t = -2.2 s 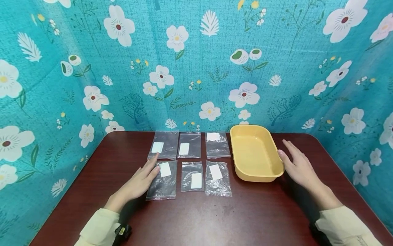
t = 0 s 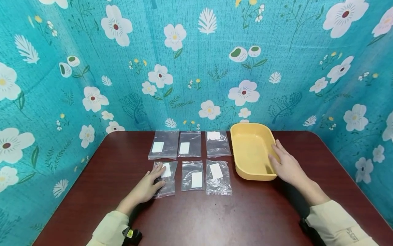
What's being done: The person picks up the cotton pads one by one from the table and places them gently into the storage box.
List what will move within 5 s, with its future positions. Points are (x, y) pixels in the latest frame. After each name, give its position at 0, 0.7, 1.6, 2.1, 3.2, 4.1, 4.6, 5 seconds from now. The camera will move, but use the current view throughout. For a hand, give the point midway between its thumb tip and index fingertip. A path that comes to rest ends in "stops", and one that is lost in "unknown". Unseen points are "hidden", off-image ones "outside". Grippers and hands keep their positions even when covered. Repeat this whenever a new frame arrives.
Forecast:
clear plastic bag with white cotton pad: (166, 179) (165, 178) (162, 173) (166, 168) (214, 163) (248, 160) (259, 158) (260, 159)
left hand: (167, 174) (166, 171) (162, 163) (165, 160) (215, 154) (252, 151) (261, 150) (263, 150)

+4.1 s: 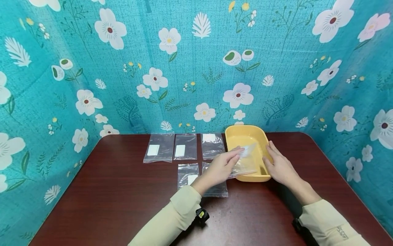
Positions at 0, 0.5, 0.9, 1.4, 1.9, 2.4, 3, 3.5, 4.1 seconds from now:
clear plastic bag with white cotton pad: (243, 161) (253, 160) (255, 161) (257, 165) (258, 170) (259, 170) (259, 172) (257, 170) (254, 165)
left hand: (246, 152) (256, 151) (258, 152) (259, 155) (259, 161) (258, 166) (256, 169) (254, 169) (250, 167)

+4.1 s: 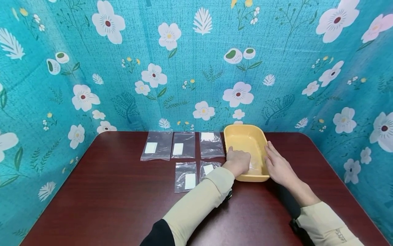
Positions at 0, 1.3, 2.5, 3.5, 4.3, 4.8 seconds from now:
clear plastic bag with white cotton pad: (253, 165) (246, 160) stops
clear plastic bag with white cotton pad: (157, 146) (157, 146) (160, 146) (161, 144) (160, 139) (158, 136)
left hand: (249, 167) (235, 139) (156, 143) (157, 145) (155, 144) (153, 141)

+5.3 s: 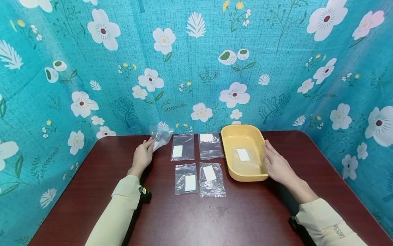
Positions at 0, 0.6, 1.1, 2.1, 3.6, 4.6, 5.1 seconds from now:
clear plastic bag with white cotton pad: (161, 135) (190, 131) (222, 130) (250, 138) (245, 148) (242, 151) (242, 151)
left hand: (156, 141) (186, 135) (216, 133) (245, 140) (247, 144) (242, 142) (219, 149)

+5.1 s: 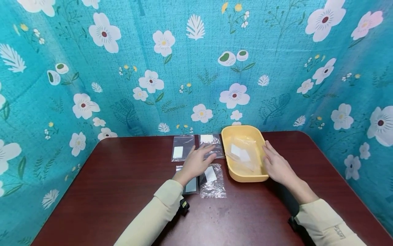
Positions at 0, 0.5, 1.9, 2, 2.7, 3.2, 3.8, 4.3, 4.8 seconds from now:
left hand: (219, 150) (197, 160) (190, 173) (190, 173) (189, 172) stops

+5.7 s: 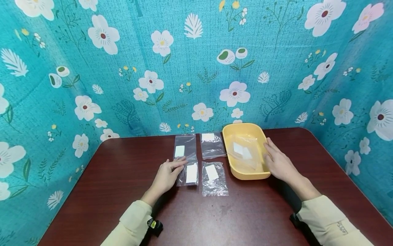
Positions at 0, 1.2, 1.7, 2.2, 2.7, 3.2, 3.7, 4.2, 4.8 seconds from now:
small clear plastic bag with white cotton pad: (188, 172) (183, 147) (184, 146) (193, 147) (215, 149) (237, 153) (249, 153) (251, 152) (253, 156)
left hand: (189, 163) (182, 139) (184, 139) (194, 140) (216, 142) (238, 145) (249, 145) (251, 143) (254, 147)

